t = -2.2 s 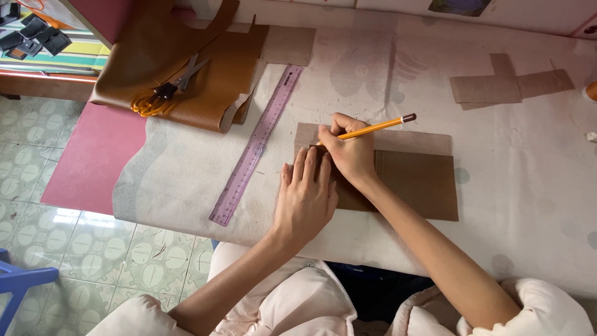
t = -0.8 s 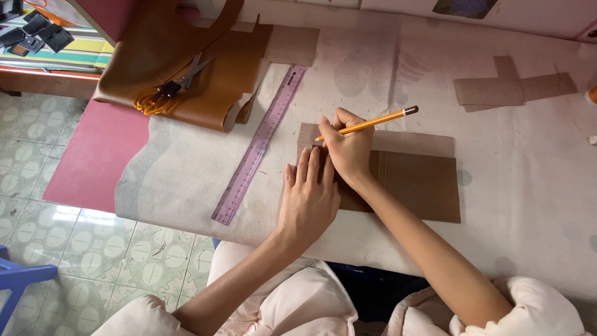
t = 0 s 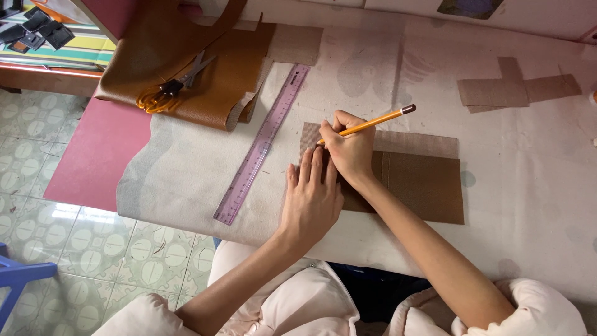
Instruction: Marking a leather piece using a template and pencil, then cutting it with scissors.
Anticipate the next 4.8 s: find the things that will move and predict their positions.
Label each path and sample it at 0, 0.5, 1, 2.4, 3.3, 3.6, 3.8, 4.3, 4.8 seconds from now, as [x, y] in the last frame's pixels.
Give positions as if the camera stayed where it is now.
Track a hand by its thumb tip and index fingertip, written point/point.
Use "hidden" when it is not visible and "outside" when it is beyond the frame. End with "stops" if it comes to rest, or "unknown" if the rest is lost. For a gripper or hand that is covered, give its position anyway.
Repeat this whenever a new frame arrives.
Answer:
orange pencil: [367, 125] [366, 126] [381, 123] [481, 207] [409, 220] [388, 203] [385, 206] [399, 193] [433, 118]
stitched brown leather rectangle: [387, 184] [387, 184] [387, 184] [394, 182] [358, 190] [355, 190] stops
beige fabric rectangle: [382, 172] [382, 172] [382, 172] [398, 172] [370, 186] [367, 186] stops
left hand: [335, 188]/[332, 156] [335, 188]/[331, 158] [335, 187]/[332, 156] [304, 161]/[310, 166] [350, 190]/[351, 155] [351, 203]/[348, 164] [352, 181]/[345, 162] [351, 167]/[369, 134] [354, 169]/[368, 137]
right hand: [325, 124]/[334, 141] [328, 129]/[337, 142] [337, 123]/[345, 137] [453, 184]/[477, 188] [374, 185]/[391, 180] [357, 176]/[376, 174] [357, 178]/[375, 178] [373, 166]/[386, 166] [395, 77]/[385, 87]

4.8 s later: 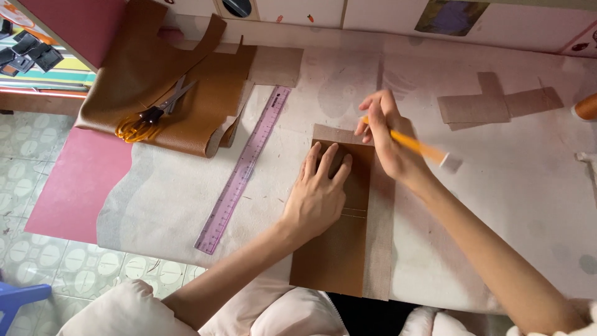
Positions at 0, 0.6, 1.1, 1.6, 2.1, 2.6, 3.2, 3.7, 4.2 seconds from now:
orange pencil: [410, 143] [369, 121] [366, 122] [367, 122] [384, 118] [405, 122] [395, 128] [398, 128] [428, 129]
left hand: [336, 192]/[349, 160] [336, 191]/[342, 170] [335, 192]/[341, 170] [335, 191]/[342, 170] [335, 192]/[346, 163] [337, 192]/[347, 160] [348, 181]/[354, 156] [347, 185]/[357, 157] [346, 182]/[359, 156]
right hand: [369, 104]/[362, 111] [325, 116]/[338, 134] [320, 118]/[333, 135] [327, 121]/[336, 136] [346, 126]/[353, 136] [364, 127]/[372, 137] [347, 120]/[360, 139] [354, 128]/[363, 141] [386, 133]/[391, 143]

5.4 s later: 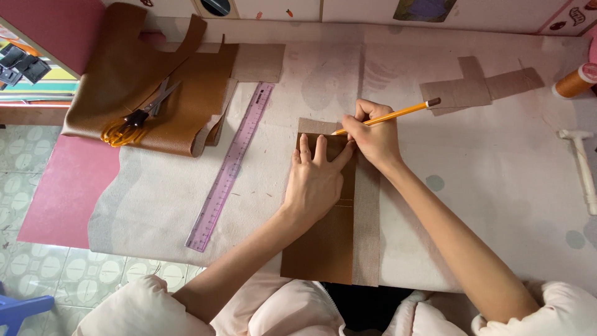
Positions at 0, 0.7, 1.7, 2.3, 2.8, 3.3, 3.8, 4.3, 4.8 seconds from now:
orange pencil: [386, 117] [413, 117] [419, 115] [360, 112] [359, 113] [402, 110] [417, 112] stops
right hand: [342, 119]/[353, 131] [371, 124]/[378, 133] [379, 122]/[387, 129] [313, 111]/[329, 127] [314, 116]/[328, 130] [359, 120]/[368, 129] [373, 121]/[382, 130] stops

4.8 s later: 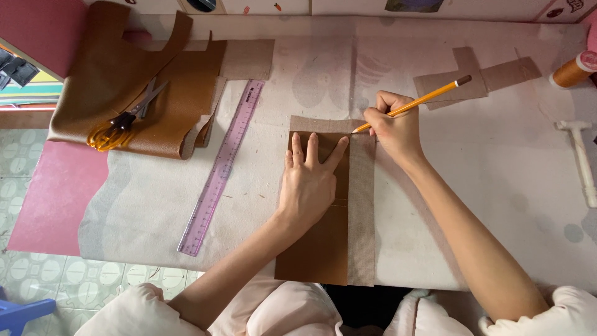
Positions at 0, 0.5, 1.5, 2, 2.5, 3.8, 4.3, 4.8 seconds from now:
orange pencil: [411, 105] [420, 100] [379, 141] [397, 131] [390, 137] [387, 131] [389, 134] [388, 138]
stitched brown leather rectangle: [314, 203] [314, 203] [289, 202] [280, 204] stops
left hand: [324, 174]/[342, 141] [324, 175]/[342, 141] [305, 178]/[289, 141] [299, 181]/[294, 151] [309, 168]/[307, 153] [309, 164]/[318, 131] stops
right hand: [370, 116]/[377, 125] [375, 109]/[385, 118] [339, 137]/[359, 125] [372, 99]/[348, 111] [340, 122]/[353, 145] [341, 123]/[352, 144] [341, 127]/[350, 147] [341, 128]/[350, 150]

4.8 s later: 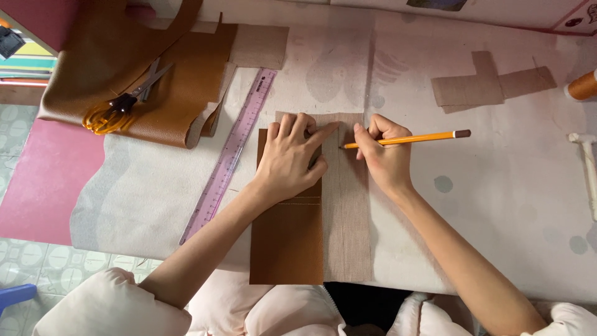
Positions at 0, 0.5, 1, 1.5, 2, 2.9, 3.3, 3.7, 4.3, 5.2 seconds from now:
orange pencil: [406, 140] [410, 149] [407, 149] [407, 149] [406, 154] [409, 172] [412, 176] [410, 183] [420, 197] [414, 206]
left hand: [321, 160]/[332, 129] [321, 161]/[332, 129] [321, 161]/[332, 129] [321, 161]/[332, 128] [321, 161]/[333, 129] [327, 163]/[333, 129] [326, 163]/[332, 129] [326, 161]/[332, 130] [325, 161]/[333, 129] [333, 189]/[330, 130]
right hand: [356, 127]/[365, 150] [361, 129]/[370, 155] [357, 133]/[367, 158] [357, 133]/[367, 159] [352, 148]/[366, 172] [354, 158]/[365, 186] [358, 162]/[370, 191] [357, 163]/[367, 193] [367, 165]/[371, 188] [355, 183]/[365, 209]

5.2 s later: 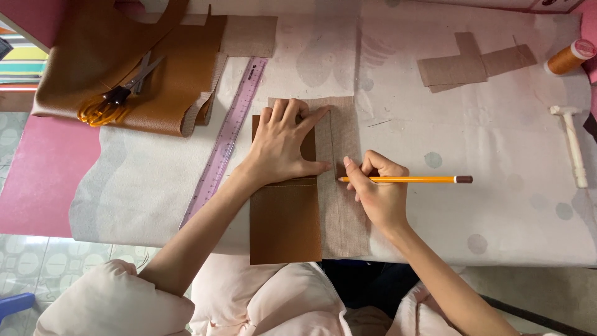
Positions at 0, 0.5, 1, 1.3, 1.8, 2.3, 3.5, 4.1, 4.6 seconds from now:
orange pencil: [405, 179] [405, 190] [408, 196] [409, 202] [410, 210] [427, 198] [409, 200] [411, 213] [411, 214]
stitched brown leather rectangle: [285, 185] [285, 185] [285, 185] [285, 185] [285, 185] [285, 179] [281, 166] stops
beige fabric rectangle: [320, 176] [320, 176] [320, 176] [320, 176] [320, 176] [320, 170] [314, 156] stops
left hand: [327, 170]/[322, 112] [328, 171]/[323, 110] [330, 170]/[323, 110] [329, 171]/[323, 112] [329, 171]/[323, 110] [331, 163]/[320, 104] [323, 145]/[305, 91] stops
right hand: [347, 161]/[359, 186] [350, 177]/[361, 202] [351, 180]/[360, 205] [353, 185]/[363, 212] [353, 194]/[362, 221] [363, 172]/[377, 202] [346, 185]/[361, 215] [350, 197]/[368, 228] [353, 201]/[374, 231]

